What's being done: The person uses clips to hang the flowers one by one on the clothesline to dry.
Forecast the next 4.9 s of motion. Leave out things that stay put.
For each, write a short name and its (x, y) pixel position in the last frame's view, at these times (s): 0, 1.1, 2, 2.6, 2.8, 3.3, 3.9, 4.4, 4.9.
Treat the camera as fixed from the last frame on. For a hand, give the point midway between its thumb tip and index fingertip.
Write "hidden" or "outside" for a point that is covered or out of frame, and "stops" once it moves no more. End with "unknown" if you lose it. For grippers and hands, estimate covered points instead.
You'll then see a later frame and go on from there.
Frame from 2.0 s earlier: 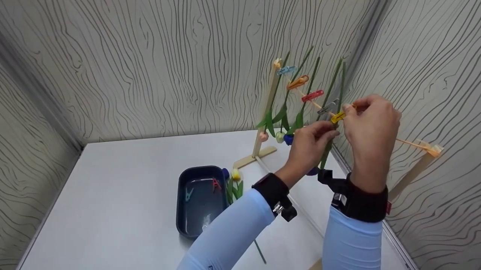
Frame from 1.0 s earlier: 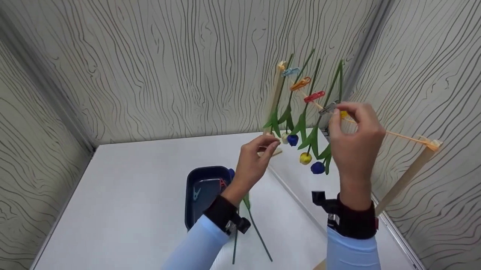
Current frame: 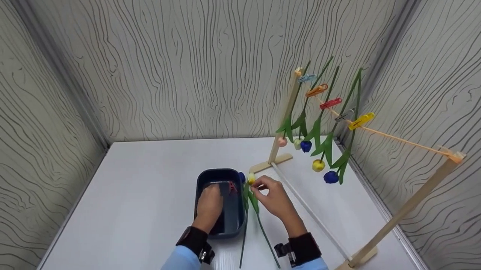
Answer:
light blue clothespin: hidden hidden (239, 180) (242, 182) (242, 182) (246, 183) (251, 185) (254, 182) (261, 178)
left hand: (225, 199) (225, 208) (244, 191) (246, 192) (247, 193) (249, 194) (253, 207) (263, 224) (267, 228)
right hand: (257, 195) (249, 199) (247, 187) (245, 187) (246, 187) (247, 190) (253, 184) (258, 180) (265, 178)

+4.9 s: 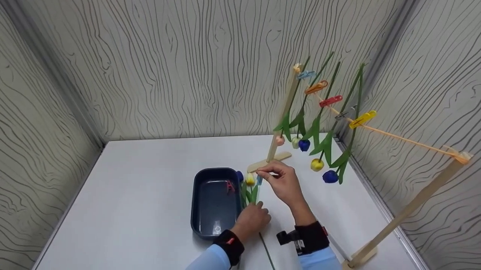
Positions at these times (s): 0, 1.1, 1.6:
light blue clothespin: (259, 179) (277, 170) (286, 162)
yellow-orange artificial tulip: (256, 212) (263, 188) (266, 172)
left hand: (266, 228) (273, 192) (274, 176)
right hand: (264, 178) (284, 169) (295, 161)

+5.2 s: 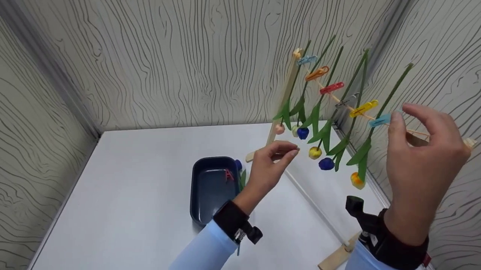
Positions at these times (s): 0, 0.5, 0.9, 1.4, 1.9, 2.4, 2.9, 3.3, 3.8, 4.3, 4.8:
red clothespin: (228, 175) (228, 175) (228, 175) hidden hidden hidden (225, 182) (231, 174) (239, 169) (249, 174) (255, 173)
blue artificial tulip: (243, 184) (243, 184) (243, 184) (243, 184) (243, 184) (243, 184) (243, 184) (243, 184) (243, 184) (243, 184) (245, 199)
left hand: (302, 156) (252, 171) (232, 182) (237, 185) unknown
right hand: (406, 116) (293, 170) (263, 175) (253, 183) (253, 186) (252, 189) (251, 187) (244, 178) (244, 174) (251, 172) (256, 171)

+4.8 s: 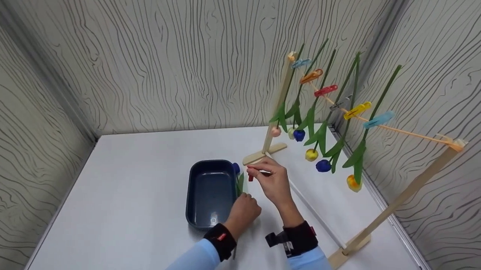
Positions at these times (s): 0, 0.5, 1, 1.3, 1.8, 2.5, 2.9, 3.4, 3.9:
red clothespin: (251, 175) (256, 175) (270, 170) (277, 163) (302, 150) (413, 123) (413, 121) (403, 129) (403, 131)
blue artificial tulip: (241, 202) (246, 204) (259, 200) (258, 184) (270, 159) (378, 150) (391, 147) stops
left hand: (254, 216) (259, 216) (269, 210) (270, 191) (280, 162) (381, 161) (398, 154) stops
right hand: (253, 174) (259, 173) (274, 169) (285, 161) (311, 150) (439, 120) (435, 115) (424, 123) (422, 128)

